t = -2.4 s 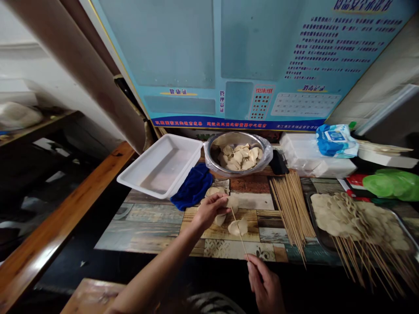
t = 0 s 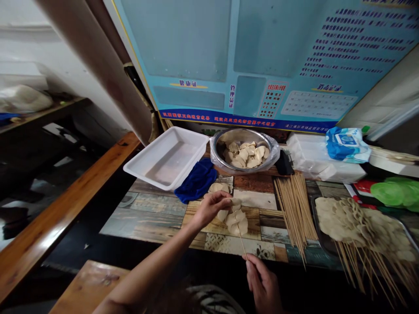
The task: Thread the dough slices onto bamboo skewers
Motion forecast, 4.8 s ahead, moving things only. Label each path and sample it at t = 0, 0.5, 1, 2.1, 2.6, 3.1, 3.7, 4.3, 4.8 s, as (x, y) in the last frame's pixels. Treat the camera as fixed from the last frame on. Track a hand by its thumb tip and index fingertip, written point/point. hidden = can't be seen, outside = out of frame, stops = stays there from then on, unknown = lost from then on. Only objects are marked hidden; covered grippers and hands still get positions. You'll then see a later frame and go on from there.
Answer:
bamboo skewer: (240, 235) (242, 231) (241, 231) (246, 232) (237, 234) (238, 234) (240, 234) (257, 232) (271, 218)
pale dough slice: (238, 228) (241, 227) (239, 225) (248, 239) (241, 246) (242, 246) (243, 244) (259, 240) (269, 218)
pale dough slice: (236, 218) (238, 217) (236, 215) (245, 228) (236, 236) (238, 234) (239, 232) (255, 230) (268, 210)
pale dough slice: (233, 204) (235, 204) (236, 205) (241, 219) (232, 226) (233, 225) (235, 220) (253, 220) (268, 203)
pale dough slice: hidden hidden hidden (228, 206) (228, 200) (230, 202) (232, 206) (251, 210) (268, 197)
left hand: (231, 200)/(231, 199) (231, 203)/(231, 200) (232, 204)/(234, 196) (223, 208)/(221, 211) (223, 198)/(221, 198) (225, 203)/(223, 201) (230, 210)/(229, 203) (224, 208)/(225, 211) (218, 210)/(223, 209)
right hand: (248, 262)/(241, 257) (251, 264)/(244, 255) (248, 260)/(241, 253) (251, 259)/(245, 255) (247, 266)/(240, 263) (248, 267)/(241, 260) (246, 263)/(240, 257) (262, 260)/(256, 253) (288, 231)/(280, 227)

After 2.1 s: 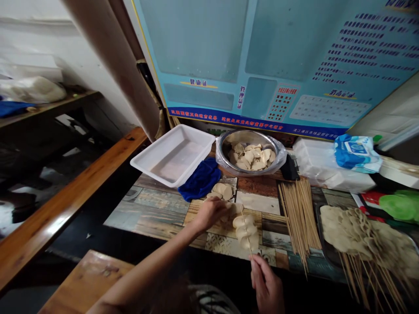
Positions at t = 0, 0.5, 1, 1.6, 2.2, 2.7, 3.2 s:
bamboo skewer: (248, 236) (239, 237) (240, 238) (242, 238) (259, 237) (274, 224) (276, 233)
pale dough slice: (249, 243) (242, 250) (244, 250) (245, 249) (261, 245) (273, 223) (274, 224)
pale dough slice: (247, 232) (238, 239) (240, 238) (241, 235) (258, 234) (272, 215) (273, 216)
pale dough slice: (244, 222) (234, 228) (235, 228) (237, 223) (255, 225) (271, 208) (272, 209)
pale dough slice: (230, 208) (232, 202) (233, 205) (235, 208) (254, 214) (272, 202) (272, 203)
left hand: (226, 210)/(224, 213) (227, 200)/(225, 200) (229, 205)/(227, 202) (234, 213)/(233, 205) (227, 210)/(228, 213) (221, 212)/(226, 211) (222, 209)/(226, 208)
right hand: (253, 264)/(246, 260) (249, 271)/(241, 267) (249, 272)/(242, 265) (248, 268)/(241, 261) (263, 266)/(258, 259) (291, 239)/(283, 233) (296, 230)/(296, 233)

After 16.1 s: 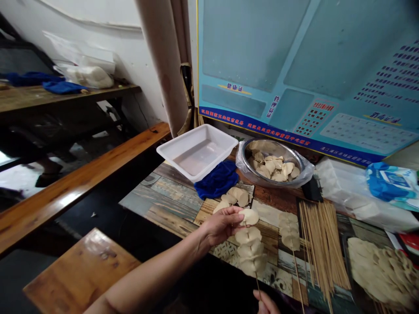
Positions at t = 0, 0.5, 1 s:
pale dough slice: (248, 216) (250, 218) (259, 222)
left hand: (246, 216)/(245, 212) (246, 220)/(244, 212) (259, 227)/(259, 221)

